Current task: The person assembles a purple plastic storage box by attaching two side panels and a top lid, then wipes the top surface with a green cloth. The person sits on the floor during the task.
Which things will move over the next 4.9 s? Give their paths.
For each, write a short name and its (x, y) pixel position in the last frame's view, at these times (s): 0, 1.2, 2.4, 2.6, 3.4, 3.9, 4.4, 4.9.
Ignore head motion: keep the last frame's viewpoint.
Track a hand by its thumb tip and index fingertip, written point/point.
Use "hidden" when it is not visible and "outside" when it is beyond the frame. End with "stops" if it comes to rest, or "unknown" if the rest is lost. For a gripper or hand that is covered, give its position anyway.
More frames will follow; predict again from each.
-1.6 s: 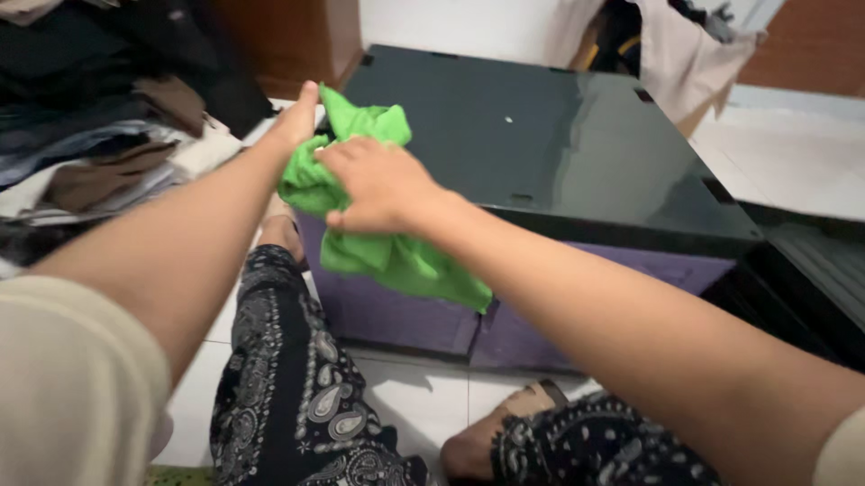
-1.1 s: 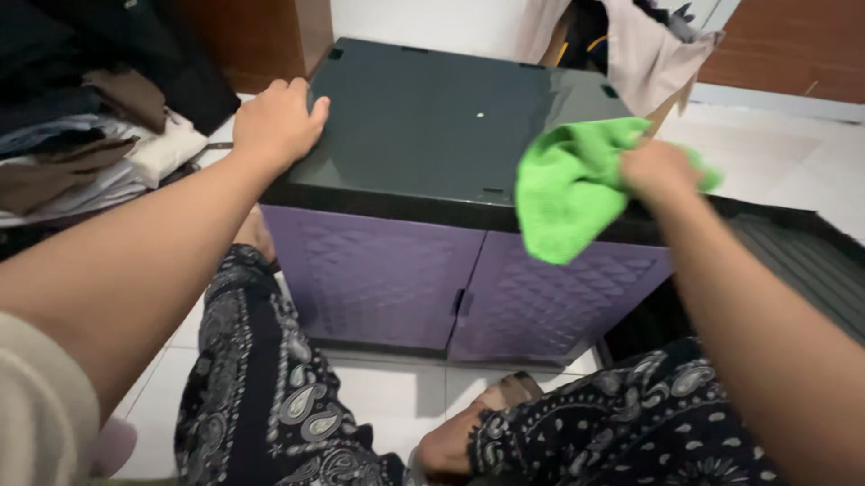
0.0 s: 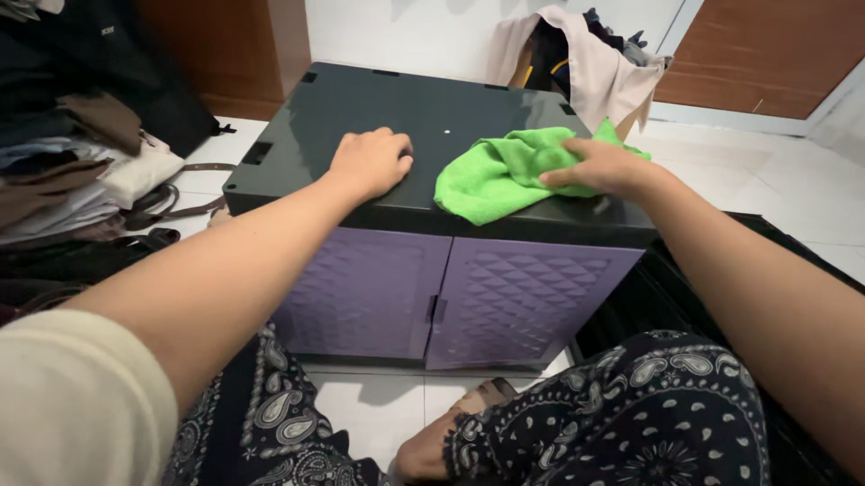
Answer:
green cloth: (520, 171) (459, 160) (417, 110) (437, 81) (523, 142) (368, 87) (521, 113) (293, 123)
left hand: (409, 160)/(405, 156) (405, 130)/(382, 121) (392, 134)/(345, 90) (396, 140)/(360, 99) (400, 122)/(364, 112) (379, 99)/(338, 93) (366, 92)/(333, 96) (377, 87)/(347, 54)
right hand: (546, 183)/(568, 142) (421, 163)/(441, 134) (398, 120)/(363, 87) (425, 89)/(398, 60) (531, 156)/(509, 135) (360, 105)/(356, 84) (518, 125)/(510, 102) (325, 153)/(309, 121)

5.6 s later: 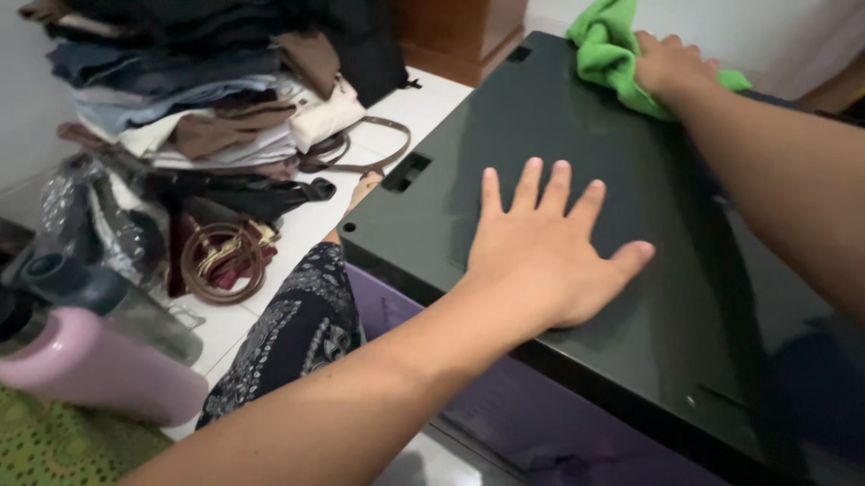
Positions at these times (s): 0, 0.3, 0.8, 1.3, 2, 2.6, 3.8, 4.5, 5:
green cloth: (624, 57) outside (707, 258) outside outside outside outside outside outside
dark ribbed plastic lid panel: outside outside outside outside outside outside outside (725, 271) (700, 284)
left hand: (646, 244)/(591, 173) (642, 247)/(594, 173) (599, 247)/(545, 210) (557, 309)/(536, 253) outside/(626, 367) outside outside outside outside
right hand: (630, 58)/(644, 35) outside (658, 299)/(669, 245) outside outside outside unknown

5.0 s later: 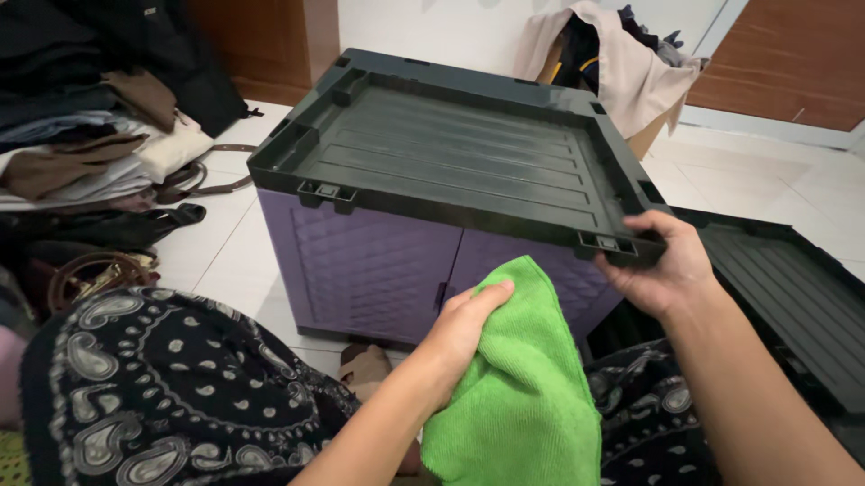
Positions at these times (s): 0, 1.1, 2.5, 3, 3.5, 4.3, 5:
green cloth: (520, 385) (645, 129) (520, 116) (399, 98) (400, 99) (486, 134) (577, 159)
left hand: (506, 281)/(525, 297) (484, 124)/(460, 117) (408, 155)/(384, 121) (409, 158)/(376, 120) (413, 157)/(380, 122) (427, 158)/(396, 119) (429, 154)/(396, 116)
right hand: (638, 221)/(616, 217) (637, 88)/(661, 33) (506, 128)/(516, 106) (365, 103)/(368, 76) (373, 97)/(391, 92) (471, 135)/(486, 129) (547, 140)/(563, 139)

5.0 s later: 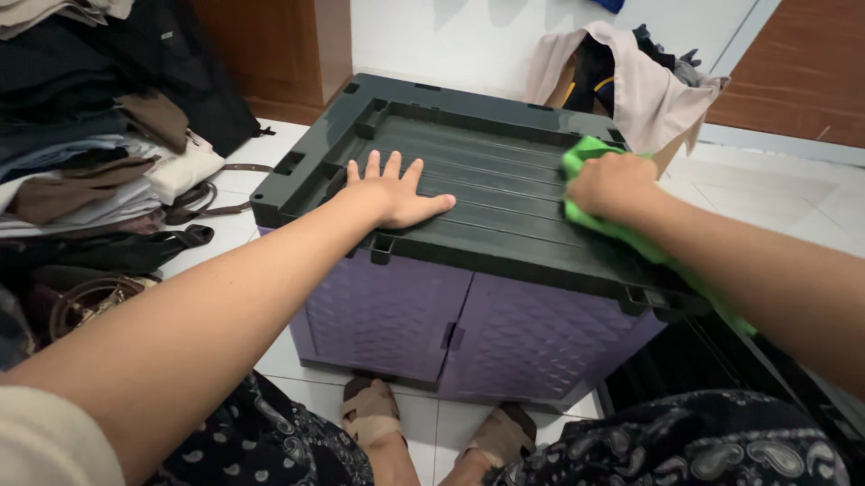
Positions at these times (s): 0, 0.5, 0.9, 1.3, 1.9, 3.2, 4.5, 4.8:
green cloth: (608, 203) (611, 185) (666, 266) (513, 217) (575, 242) (593, 255) (454, 204) (451, 212)
left hand: (452, 202)/(417, 158) (454, 204)/(420, 163) (458, 204)/(420, 160) (459, 205)/(423, 161) (455, 206)/(426, 160) (456, 202)/(425, 163) (386, 123)/(401, 140) (367, 110)/(379, 109)
right hand: (576, 183)/(593, 181) (577, 164)/(602, 150) (626, 235)/(644, 213) (479, 211)/(481, 184) (546, 263)/(514, 240) (588, 261)/(552, 249) (399, 195)/(391, 176) (401, 228)/(379, 221)

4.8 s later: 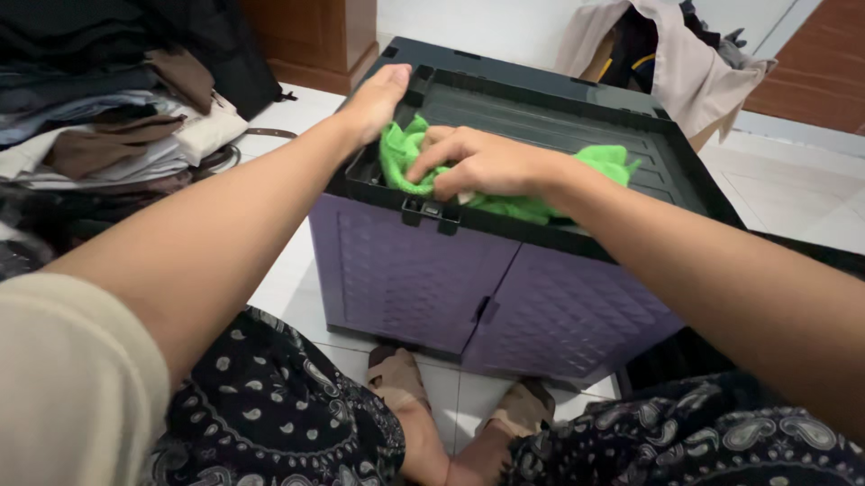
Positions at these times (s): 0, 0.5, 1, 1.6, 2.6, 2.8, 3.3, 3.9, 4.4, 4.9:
green cloth: (493, 175) (461, 145) (448, 135) (525, 140) (532, 174) (548, 181) (525, 165) (560, 184) (565, 184) (545, 172)
dark ribbed plastic lid panel: (534, 159) (542, 159) (538, 157) (531, 162) (540, 171) (544, 162) (548, 166) (544, 156) (548, 161) (559, 169)
left hand: (404, 69)/(415, 69) (390, 53)/(399, 69) (413, 69)/(409, 75) (409, 109)/(412, 90) (415, 130)/(421, 119) (409, 120)/(418, 113) (439, 101)/(426, 118) (431, 109)/(421, 106) (434, 112)/(426, 108) (436, 122)/(433, 107)
right hand: (442, 189)/(418, 181) (423, 135)/(405, 121) (423, 120)/(407, 107) (505, 139)/(497, 127) (424, 184)/(412, 168) (506, 193)/(497, 179) (431, 184)/(421, 166) (531, 210)/(509, 186) (529, 181)/(504, 168) (423, 173)/(436, 154)

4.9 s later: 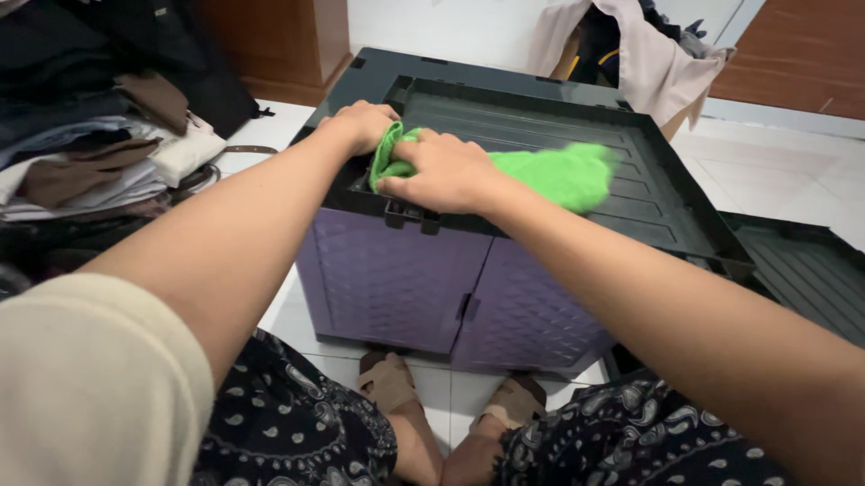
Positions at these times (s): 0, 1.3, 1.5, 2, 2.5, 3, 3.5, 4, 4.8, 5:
green cloth: (507, 173) (533, 190) (472, 178) (577, 179) (534, 165) (472, 180) (439, 153) (458, 133) (463, 142) (494, 128)
dark ribbed plastic lid panel: (524, 169) (512, 160) (514, 162) (500, 161) (512, 161) (508, 160) (506, 160) (505, 166) stops
left hand: (400, 132)/(398, 116) (395, 136)/(397, 119) (394, 137)/(396, 122) (372, 127)/(389, 121) (378, 127)/(394, 119) (392, 98)/(363, 74) (377, 81)/(375, 110) (395, 143)/(379, 114) (379, 135)/(368, 102) (393, 138)/(367, 90)
right hand: (388, 183)/(402, 163) (493, 208)/(493, 172) (424, 181)/(423, 150) (540, 164)/(548, 161) (514, 151)/(504, 139) (438, 171)/(434, 153) (395, 141)/(385, 134) (432, 116)/(422, 108) (436, 132)/(430, 123) (476, 111)/(471, 105)

